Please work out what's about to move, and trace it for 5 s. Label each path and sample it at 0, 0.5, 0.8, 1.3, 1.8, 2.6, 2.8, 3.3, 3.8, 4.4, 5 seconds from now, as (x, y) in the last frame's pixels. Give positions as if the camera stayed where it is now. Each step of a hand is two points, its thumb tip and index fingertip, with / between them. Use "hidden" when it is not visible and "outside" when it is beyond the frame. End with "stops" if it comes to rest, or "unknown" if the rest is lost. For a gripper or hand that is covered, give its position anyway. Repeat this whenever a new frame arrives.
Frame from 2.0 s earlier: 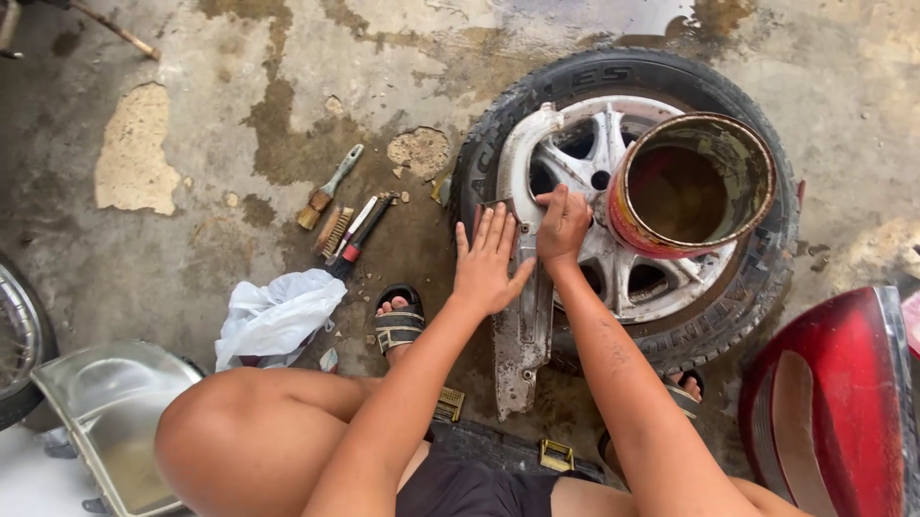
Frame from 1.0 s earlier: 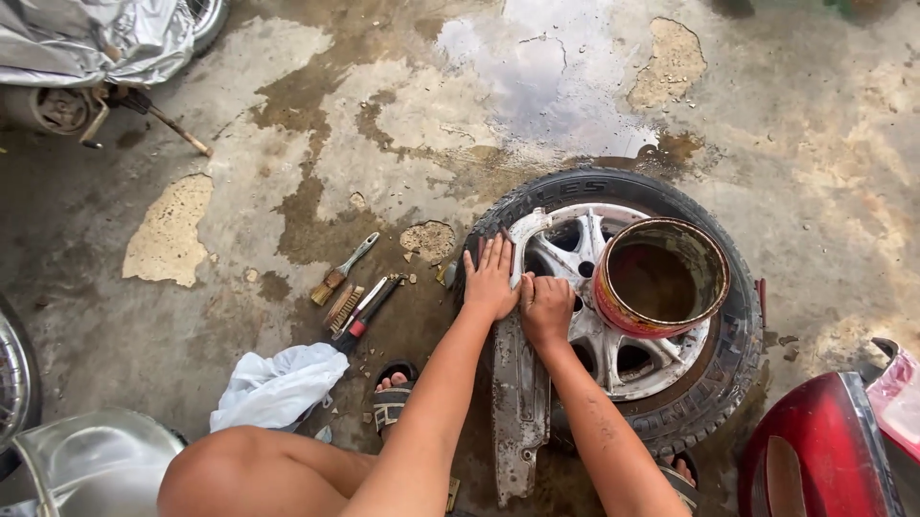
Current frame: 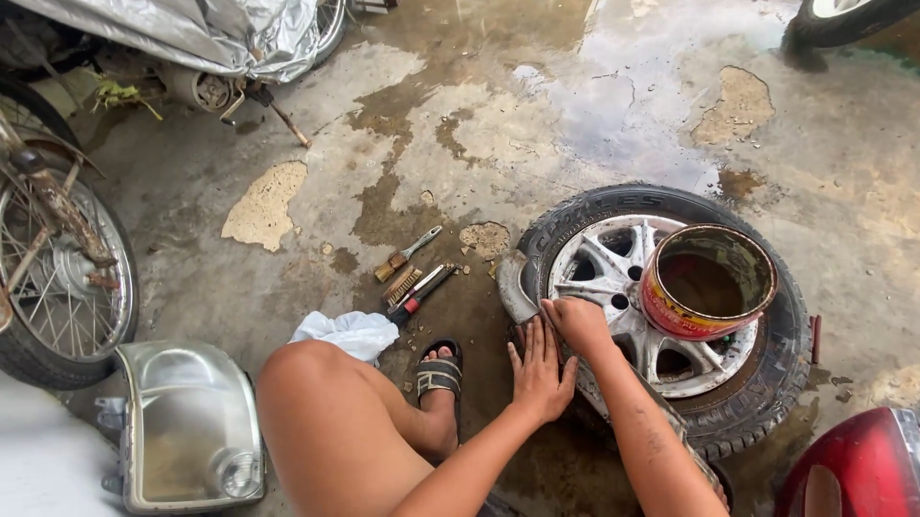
long curved silver metal chain guard: (586, 381) (577, 377) (573, 379) (572, 374) (572, 378) (568, 373) (568, 370) (573, 375) (566, 365) (572, 371) (573, 375)
small reddish-brown piece of sandpaper: (529, 330) (515, 317) (517, 305) (521, 285) (533, 258) (527, 271) (526, 272) (522, 275) (531, 263) (542, 250) (538, 251)
left hand: (576, 357)/(550, 322) (558, 337)/(529, 308) (579, 326)/(537, 291) (565, 333)/(535, 289) (570, 298)/(547, 261) (548, 325)/(539, 278) (571, 300)/(554, 261) (545, 330)/(535, 281) (573, 297)/(561, 256) stops
right hand: (543, 303)/(560, 319) (564, 311)/(570, 333) (565, 316)/(571, 334) (564, 311)/(572, 332) (566, 313)/(572, 330) (564, 314)/(571, 331) (565, 313)/(571, 331) (563, 312)/(571, 331) (564, 313)/(570, 331) (564, 309)/(571, 327) (561, 304)/(571, 328)

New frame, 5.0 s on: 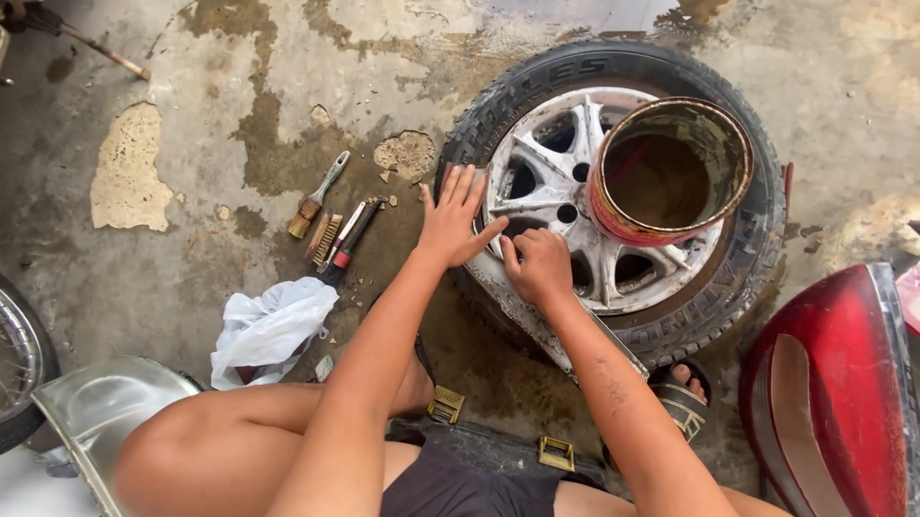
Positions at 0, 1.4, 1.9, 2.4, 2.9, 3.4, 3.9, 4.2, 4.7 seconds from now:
small reddish-brown piece of sandpaper: (463, 178) (456, 199) (451, 206) (455, 199) (452, 192) (454, 215) (441, 194) (442, 190) (448, 202)
left hand: (508, 224)/(485, 178) (477, 259)/(473, 201) (475, 270)/(469, 211) (496, 245)/(471, 191) (497, 213)/(456, 176) (496, 256)/(463, 203) (482, 217)/(448, 179) (485, 211)/(455, 175) (485, 225)/(453, 186)

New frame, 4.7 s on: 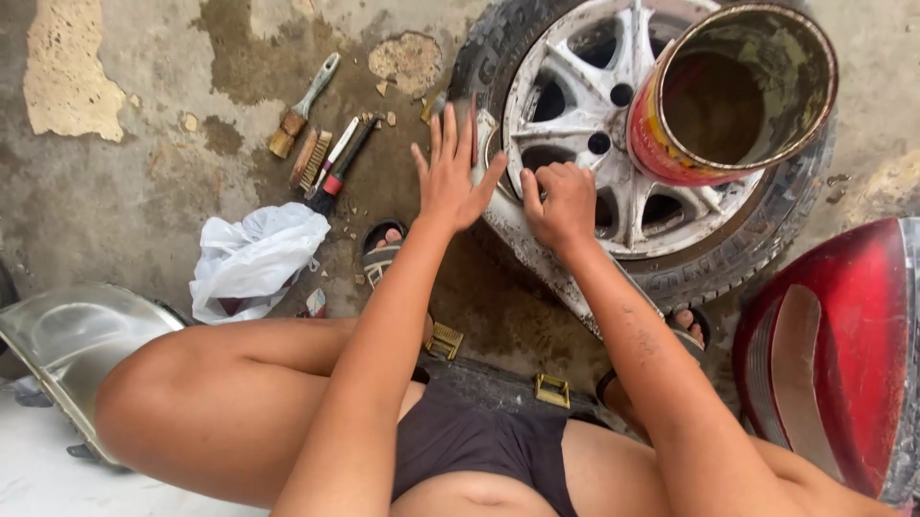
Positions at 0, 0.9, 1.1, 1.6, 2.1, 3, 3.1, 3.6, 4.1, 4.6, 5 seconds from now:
long curved silver metal chain guard: (540, 254) (545, 266) (544, 263) (546, 262) (545, 262) (541, 262) (540, 261) (553, 274) (514, 285) (514, 288) (516, 267)
small reddish-brown piece of sandpaper: (463, 126) (463, 140) (461, 133) (461, 140) (463, 183) (462, 180) (462, 182) (466, 164) (491, 185) (489, 193) (487, 178)
left hand: (506, 156)/(468, 107) (514, 172)/(459, 120) (504, 157)/(462, 110) (514, 173)/(454, 127) (530, 247)/(484, 178) (536, 227)/(479, 172) (537, 230)/(481, 175) (539, 220)/(488, 153) (553, 248)/(514, 182) (548, 256)/(508, 190) (546, 236)/(504, 173)
right hand: (525, 171)/(545, 202) (524, 173)/(545, 204) (522, 174)/(542, 202) (524, 172)/(542, 201) (522, 173)/(538, 198) (516, 181)/(536, 202) (518, 180)/(536, 203) (515, 191)/(534, 211) (524, 178)/(535, 201) (520, 184)/(530, 209) (518, 176)/(528, 200)

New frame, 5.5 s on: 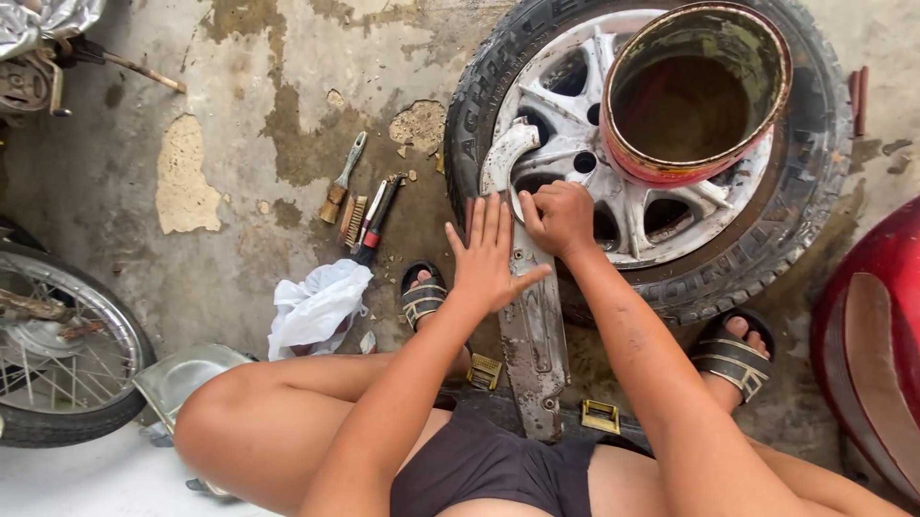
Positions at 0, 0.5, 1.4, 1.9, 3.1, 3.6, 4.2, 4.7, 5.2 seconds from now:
small reddish-brown piece of sandpaper: (487, 208) (485, 167) (484, 176) (486, 222) (486, 200) (487, 167) (512, 129) (491, 203) (502, 132)
left hand: (552, 267)/(506, 207) (542, 238)/(506, 163) (540, 229)/(500, 173) (545, 272)/(507, 218) (542, 246)/(504, 195) (534, 202)/(503, 160) (559, 178)/(535, 125) (546, 253)/(512, 200) (553, 175)/(526, 126)

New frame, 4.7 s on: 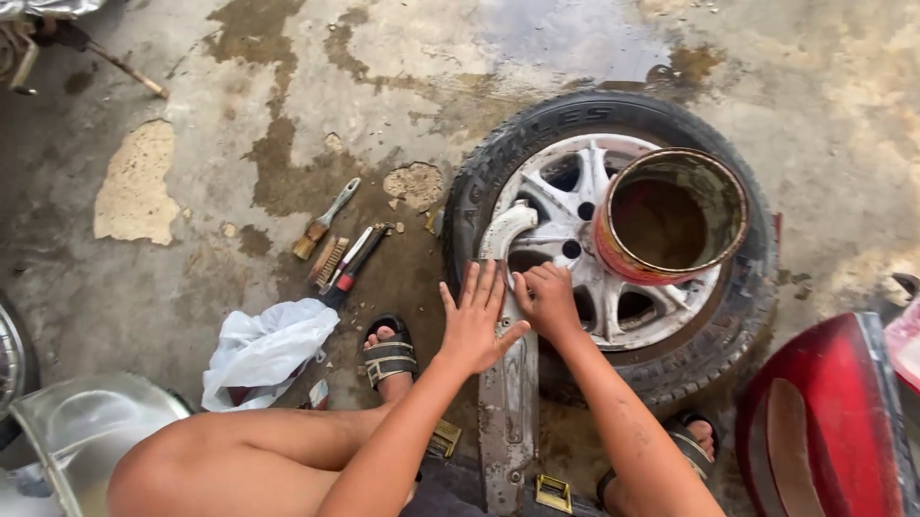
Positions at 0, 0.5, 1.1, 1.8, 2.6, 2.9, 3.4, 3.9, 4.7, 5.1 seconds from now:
small reddish-brown piece of sandpaper: (486, 273) (502, 211) (482, 306) (490, 220) (485, 241) (504, 201) (483, 246) (484, 276) (503, 211) (476, 306)
left hand: (532, 327)/(503, 273) (544, 257)/(522, 209) (525, 352)/(500, 302) (539, 253)/(506, 215) (533, 278)/(503, 235) (555, 236)/(520, 196) (522, 289)/(502, 243) (528, 321)/(499, 272) (545, 256)/(521, 207) (526, 368)/(494, 301)

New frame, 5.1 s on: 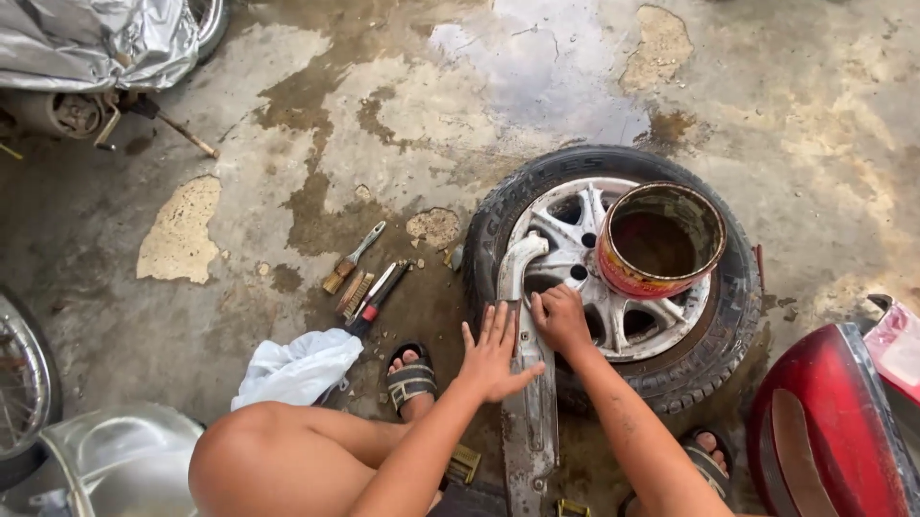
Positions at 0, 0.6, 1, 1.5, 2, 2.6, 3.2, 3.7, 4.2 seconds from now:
long curved silver metal chain guard: (530, 382) (526, 371) (527, 363) (532, 392) (528, 370) (531, 380) (525, 360) (534, 368) (528, 367)
small reddish-brown piece of sandpaper: (500, 314) (504, 258) (509, 243) (504, 321) (508, 254) (505, 292) (514, 234) (507, 292) (506, 279)
left hand: (547, 366)/(515, 312) (544, 297)/(520, 255) (558, 275)/(523, 240) (555, 379)/(519, 322) (551, 291)/(524, 249) (547, 338)/(519, 292) (554, 265)/(526, 227) (560, 342)/(520, 289) (557, 325)/(519, 278)

